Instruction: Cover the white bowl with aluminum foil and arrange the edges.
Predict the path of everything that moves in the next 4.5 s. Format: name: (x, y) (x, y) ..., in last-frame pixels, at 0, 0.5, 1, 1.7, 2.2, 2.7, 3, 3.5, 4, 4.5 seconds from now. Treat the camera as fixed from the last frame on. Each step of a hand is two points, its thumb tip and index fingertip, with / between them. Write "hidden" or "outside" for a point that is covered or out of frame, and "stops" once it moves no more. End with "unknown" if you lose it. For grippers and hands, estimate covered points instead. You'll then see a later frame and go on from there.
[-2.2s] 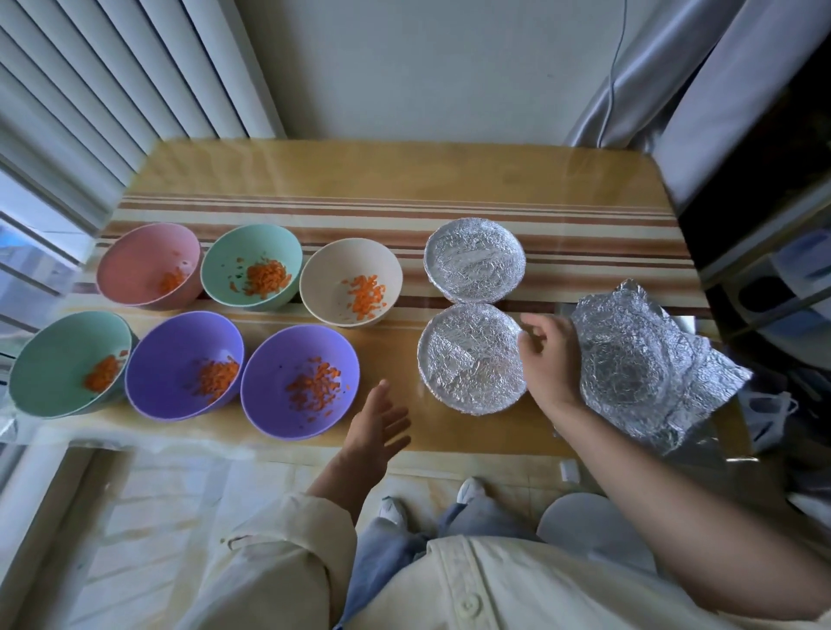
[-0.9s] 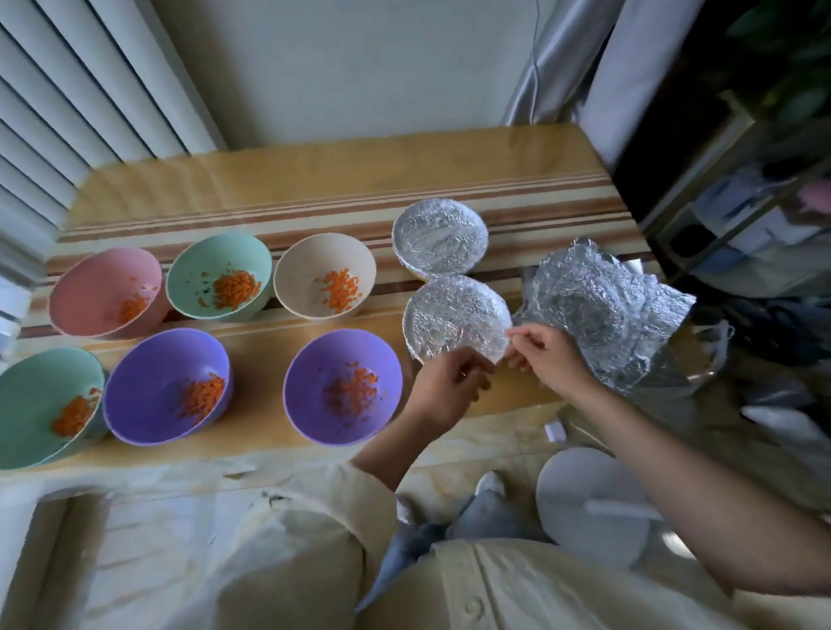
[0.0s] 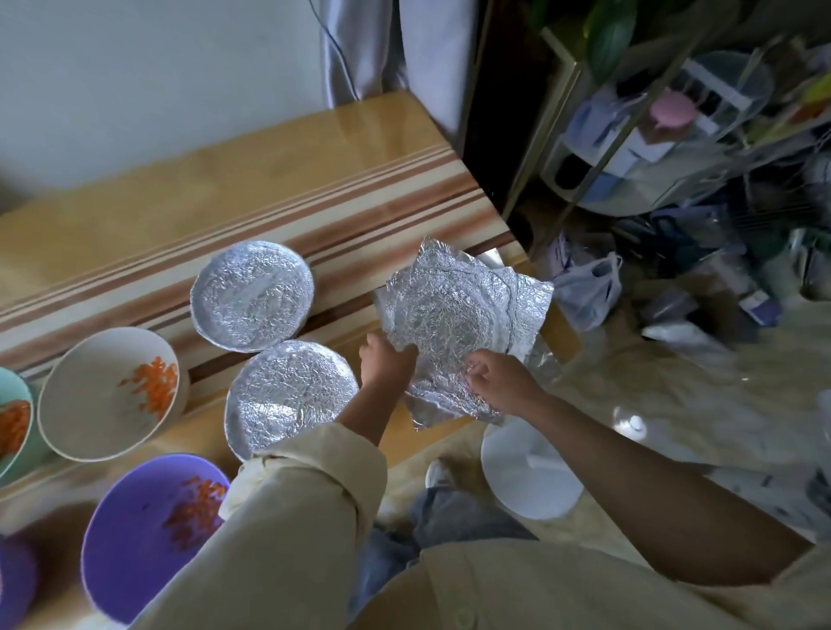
crinkled aluminum foil sheet: (449, 320) (440, 309) (299, 327) (162, 465) (124, 508) (91, 533) (66, 553) (95, 592) (84, 626) (102, 592)
left hand: (413, 346)/(381, 340) (388, 330)/(383, 332) (275, 385)/(263, 409) (102, 533)/(110, 560) (57, 578)/(60, 606) (12, 569)/(7, 614) outside outside outside (9, 579)/outside
right hand: (469, 373)/(466, 356) (476, 308)/(514, 308) (354, 331)/(363, 347) (234, 415)/(258, 389) (179, 452)/(225, 406) (158, 504)/(200, 488) (164, 523)/(188, 544) (164, 500)/(189, 547) (112, 533)/(160, 551) (164, 490)/(193, 532)

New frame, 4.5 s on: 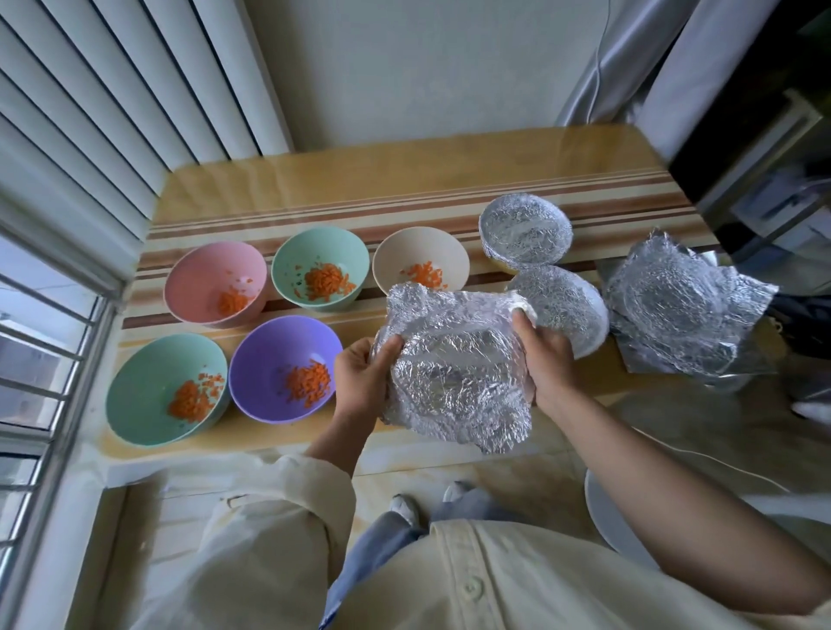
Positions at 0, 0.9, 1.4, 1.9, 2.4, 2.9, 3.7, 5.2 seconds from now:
crinkled aluminum foil sheet: (457, 366) (462, 350) (459, 372) (440, 373) (435, 375) (434, 374) (435, 377) (434, 394)
left hand: (400, 338)/(390, 362) (411, 374)/(410, 366) (408, 353)/(392, 375) (386, 374)/(375, 393) (383, 378)/(369, 389) (435, 369)/(424, 341) (444, 381)/(407, 338) (389, 421)/(363, 438)
right hand: (509, 313)/(524, 348) (532, 318)/(535, 352) (512, 343)/(522, 365) (485, 337)/(494, 340) (466, 352)/(471, 317) (443, 354)/(442, 320) (441, 364)/(455, 326) (455, 344)/(462, 312)

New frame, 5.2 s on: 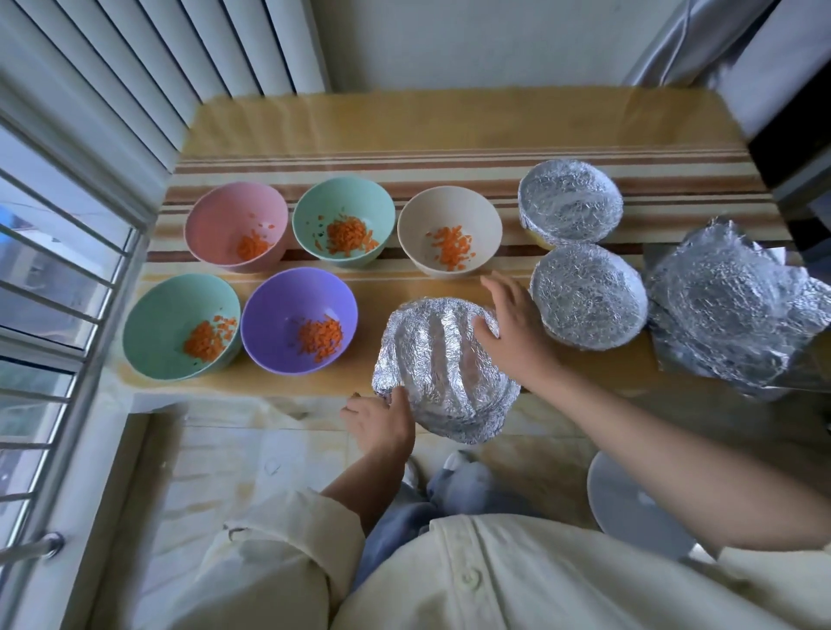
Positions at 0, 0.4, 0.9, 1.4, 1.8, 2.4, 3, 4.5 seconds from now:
left hand: (396, 387)/(369, 400) (448, 350)/(440, 322) (426, 347)/(410, 313) (414, 334)/(406, 313) (425, 318)/(422, 290) (434, 314)/(435, 297) (407, 349)/(392, 337) (417, 310)/(425, 305)
right hand: (475, 318)/(486, 284) (462, 346)/(464, 308) (471, 340)/(485, 309) (489, 330)/(490, 308) (478, 312)/(476, 285) (462, 308)/(452, 292) (461, 308)/(457, 279) (468, 306)/(457, 295)

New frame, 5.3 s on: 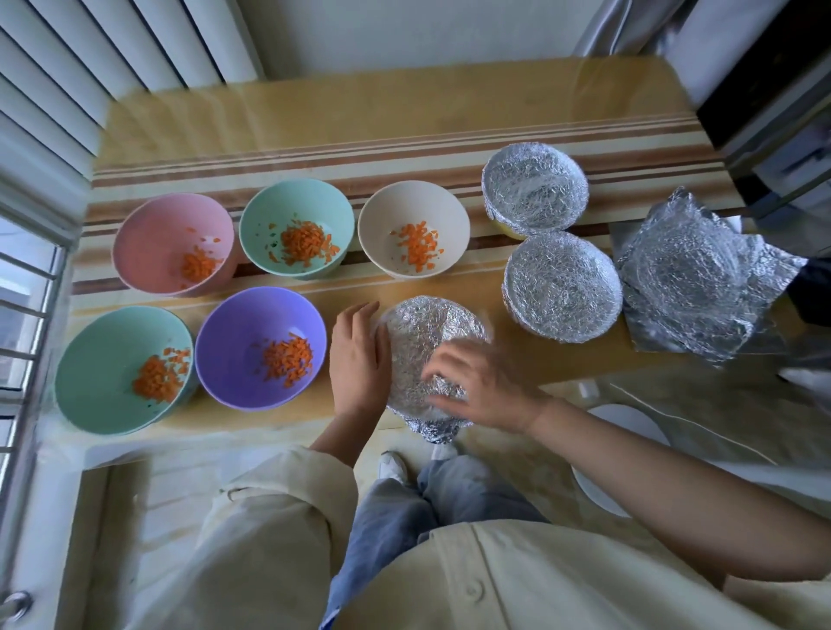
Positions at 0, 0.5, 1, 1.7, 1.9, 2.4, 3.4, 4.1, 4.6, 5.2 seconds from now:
purple plastic bowl: (436, 360) (429, 360) (429, 351) (435, 347) (435, 344) (432, 342) (436, 336) (433, 334) (436, 332) (440, 332)
crinkled aluminum foil sheet: (435, 361) (429, 359) (429, 350) (435, 345) (435, 343) (432, 341) (436, 335) (433, 333) (436, 331) (440, 331)
left hand: (379, 324)/(374, 310) (376, 387)/(372, 403) (402, 383)/(400, 401) (394, 381)/(401, 397) (398, 364)/(396, 391) (381, 370)/(384, 388) (391, 375)/(402, 393) (383, 369)/(388, 386) (388, 369)/(393, 396) (378, 350)/(383, 369)
right hand: (421, 390)/(426, 372) (434, 425)/(443, 422) (420, 425)/(422, 408) (430, 412)/(429, 410) (427, 408)/(424, 405) (421, 423)/(428, 404) (424, 398)/(420, 397) (429, 401)/(430, 398) (427, 400)/(426, 394) (432, 393)/(434, 394)

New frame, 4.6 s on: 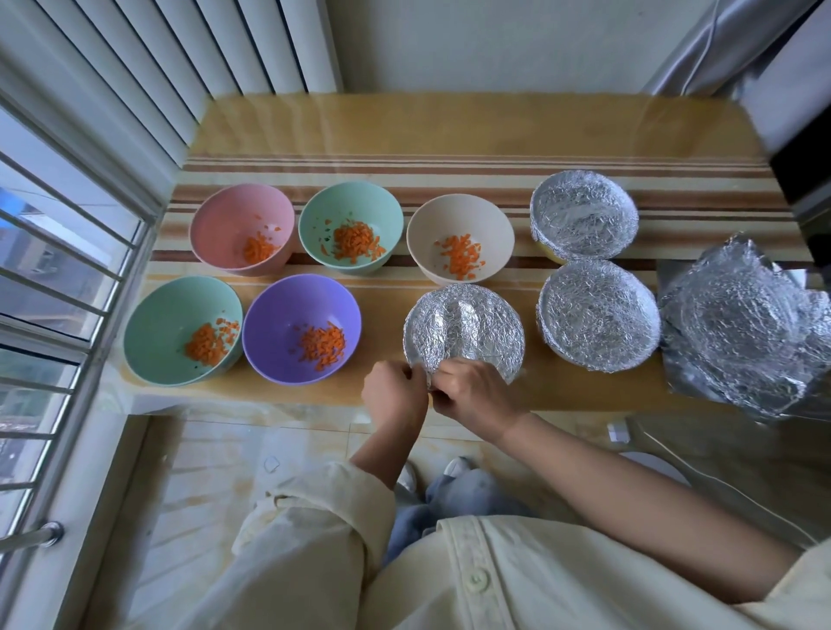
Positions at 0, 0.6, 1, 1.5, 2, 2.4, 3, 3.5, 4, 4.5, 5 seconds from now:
left hand: (412, 367)/(414, 394) (406, 348)/(408, 367) (415, 364)/(421, 391) (424, 358)/(419, 379) (424, 368)/(429, 377) (423, 363)/(427, 364) (436, 356)/(431, 383) (427, 351)/(425, 370) (420, 344)/(417, 353) (439, 356)/(432, 372) (427, 367)/(434, 387)

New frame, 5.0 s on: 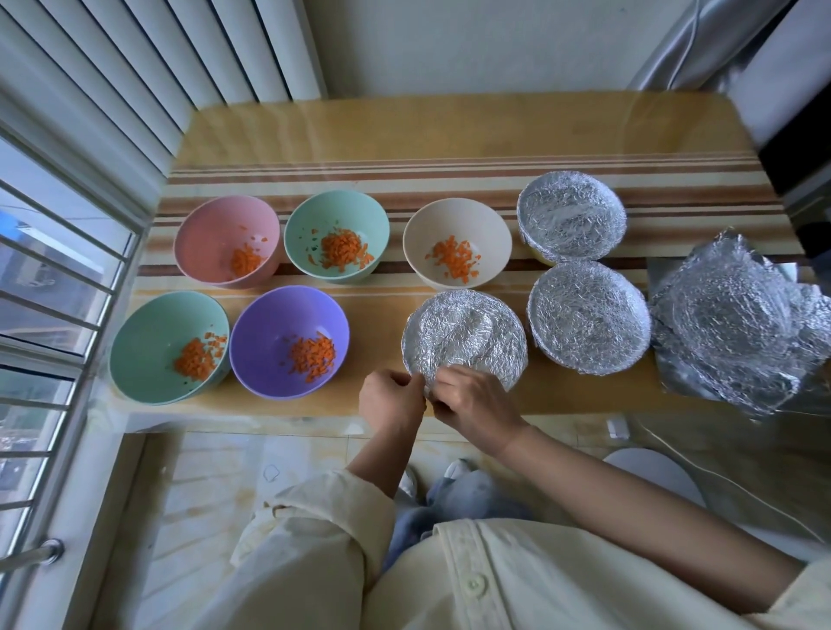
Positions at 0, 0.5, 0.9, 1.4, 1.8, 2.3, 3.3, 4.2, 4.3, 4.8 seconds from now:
left hand: (417, 376)/(424, 396) (412, 360)/(409, 381) (414, 380)/(418, 404) (421, 378)/(420, 409) (405, 375)/(409, 396) (415, 383)/(429, 403) (411, 359)/(410, 384) (421, 373)/(419, 388) (422, 374)/(421, 392) (411, 362)/(410, 387)
right hand: (438, 404)/(439, 402) (442, 406)/(445, 407) (435, 406)/(439, 405) (438, 403)/(443, 405) (440, 427)/(445, 405) (441, 407)/(441, 405) (447, 406)/(453, 409) (441, 396)/(447, 406) (438, 396)/(443, 404) (449, 408)/(451, 409)

